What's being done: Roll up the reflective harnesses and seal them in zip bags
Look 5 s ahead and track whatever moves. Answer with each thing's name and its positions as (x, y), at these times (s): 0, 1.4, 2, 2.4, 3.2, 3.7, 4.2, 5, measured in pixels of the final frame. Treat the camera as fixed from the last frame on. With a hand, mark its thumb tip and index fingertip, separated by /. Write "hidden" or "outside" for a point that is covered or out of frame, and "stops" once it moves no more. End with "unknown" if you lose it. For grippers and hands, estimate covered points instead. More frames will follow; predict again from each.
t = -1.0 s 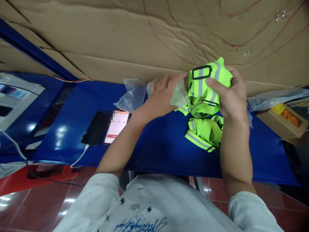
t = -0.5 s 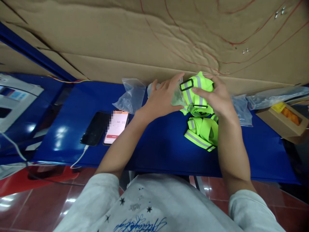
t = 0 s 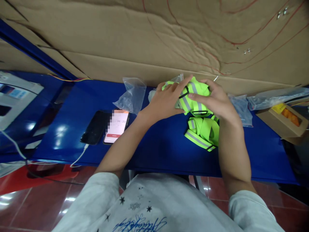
rolled neon green reflective harness: (193, 96) (191, 105) (188, 103) (187, 100) (188, 89) (189, 86) (186, 89) (189, 88)
clear zip bag: (167, 98) (170, 104) (166, 103) (165, 101) (161, 91) (162, 94) (155, 89) (154, 84)
left hand: (181, 108)/(190, 77) (181, 115)/(185, 94) (177, 118)/(194, 86) (179, 115)/(193, 81) (179, 100)/(194, 73) (188, 99)/(190, 63) (188, 98)/(191, 65) (180, 97)/(201, 67)
right hand: (187, 96)/(194, 84) (188, 113)/(185, 103) (181, 100)/(189, 92) (181, 102)/(184, 87) (185, 89)/(193, 75) (183, 99)/(192, 73) (182, 100)/(191, 83) (184, 94)/(206, 90)

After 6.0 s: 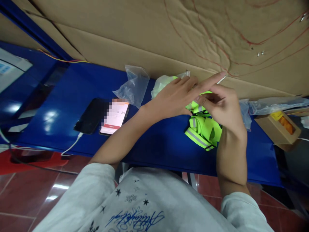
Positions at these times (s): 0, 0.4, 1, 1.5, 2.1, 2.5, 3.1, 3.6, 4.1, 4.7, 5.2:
rolled neon green reflective harness: (196, 103) (194, 100) (176, 109) (166, 114) (171, 135) (171, 132) (173, 138) (170, 138) (167, 148) (169, 144) (172, 143)
clear zip bag: (168, 88) (169, 88) (165, 105) (163, 116) (165, 131) (168, 130) (173, 136) (170, 138) (167, 147) (170, 142) (173, 139)
left hand: (191, 105)/(217, 74) (188, 102)/(213, 72) (196, 97)/(226, 86) (184, 135)/(216, 124) (171, 141)/(181, 122) (168, 143)/(182, 126) (183, 129)/(182, 120) (179, 125)/(180, 122) (181, 122)/(183, 130) (175, 127)/(183, 123) (177, 125)/(182, 123)
right hand: (193, 97)/(194, 95) (191, 98)/(202, 85) (193, 101)/(204, 88) (189, 117)/(191, 111) (170, 139)/(176, 122) (176, 127)/(182, 121) (185, 128)/(187, 123) (187, 131)/(187, 122) (175, 146)/(173, 138) (185, 136)/(187, 129) (191, 131)/(194, 126)

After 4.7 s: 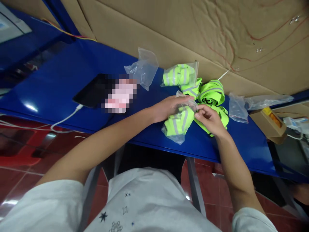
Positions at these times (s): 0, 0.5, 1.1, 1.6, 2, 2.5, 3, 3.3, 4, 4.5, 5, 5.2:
rolled neon green reflective harness: (179, 122) (183, 120) (184, 116) (184, 121) (185, 122) (186, 122) (187, 124) (186, 123) (187, 128) (187, 132) (184, 133) (185, 134)
clear zip bag: (179, 121) (183, 117) (184, 115) (184, 119) (185, 120) (185, 121) (186, 123) (186, 122) (187, 127) (186, 131) (183, 132) (184, 134)
left hand: (191, 97)/(194, 100) (190, 100)/(192, 103) (184, 91)/(192, 102) (186, 97)/(194, 105) (190, 98)/(194, 107) (192, 101)/(195, 108) (190, 103)/(194, 110) (190, 101)/(193, 109) (192, 108)/(197, 113) (191, 112)/(197, 116) (191, 112)/(186, 118) (193, 114)/(189, 120)
right hand: (195, 114)/(195, 110) (201, 110)/(202, 108) (201, 111)/(203, 113) (200, 113)/(201, 115) (200, 114)/(201, 116) (200, 113)/(201, 117) (198, 115)/(198, 118) (198, 115)/(201, 119) (196, 117)/(196, 120) (195, 118)/(196, 122) (191, 118)/(192, 120) (191, 121)/(191, 122)

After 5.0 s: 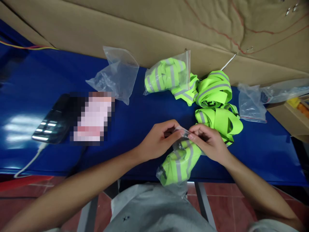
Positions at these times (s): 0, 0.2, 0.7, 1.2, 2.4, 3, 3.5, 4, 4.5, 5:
rolled neon green reflective harness: (179, 164) (180, 165) (183, 170) (173, 143) (134, 72) stops
clear zip bag: (178, 160) (179, 162) (182, 166) (173, 140) (135, 71) stops
clear zip bag: (116, 75) (116, 75) (116, 75) (116, 75) outside (175, 112) (136, 109) stops
neon green reflective harness with black buckle: (219, 122) (219, 122) (219, 122) (219, 122) (219, 122) (219, 122) (211, 124) (196, 146) (197, 130) (195, 128)
left hand: (187, 131)/(182, 137) (188, 134)/(186, 140) (189, 138)/(187, 142) (175, 113)/(176, 116) unknown
right hand: (188, 137)/(189, 137) (188, 140)/(189, 140) (189, 142)/(189, 144) (195, 134)/(192, 127) (144, 65)/(150, 68) (206, 110)/(196, 102) (202, 133)/(208, 107) (194, 119)/(191, 114) (206, 124)/(208, 105) (201, 128)/(197, 118)

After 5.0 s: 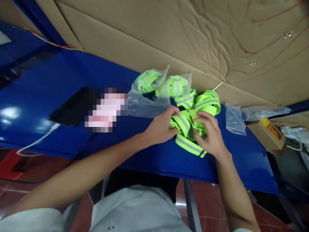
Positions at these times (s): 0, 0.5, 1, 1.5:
neon green reflective harness with black buckle: (190, 131) (190, 132) (192, 138) (187, 139)
left hand: (173, 127)/(178, 115) (173, 124)/(182, 130) (185, 142)/(187, 136) (180, 134)/(180, 128)
right hand: (195, 130)/(193, 121) (198, 128)/(190, 117) (203, 128)/(194, 122) (192, 130)/(191, 128)

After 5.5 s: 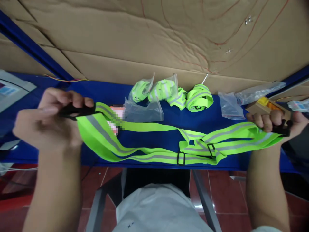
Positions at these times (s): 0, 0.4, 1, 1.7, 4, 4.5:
neon green reflective harness with black buckle: (186, 145) (197, 147) (189, 141) (182, 137) (184, 136) (184, 140)
left hand: (59, 107)/(66, 105) (191, 139)/(198, 132) (167, 112)/(164, 114) (168, 137)/(175, 136) unknown
right hand: (296, 112)/(278, 125) (224, 113)/(226, 115) (222, 140)/(221, 132) (215, 136)/(212, 127) outside outside/(308, 125)

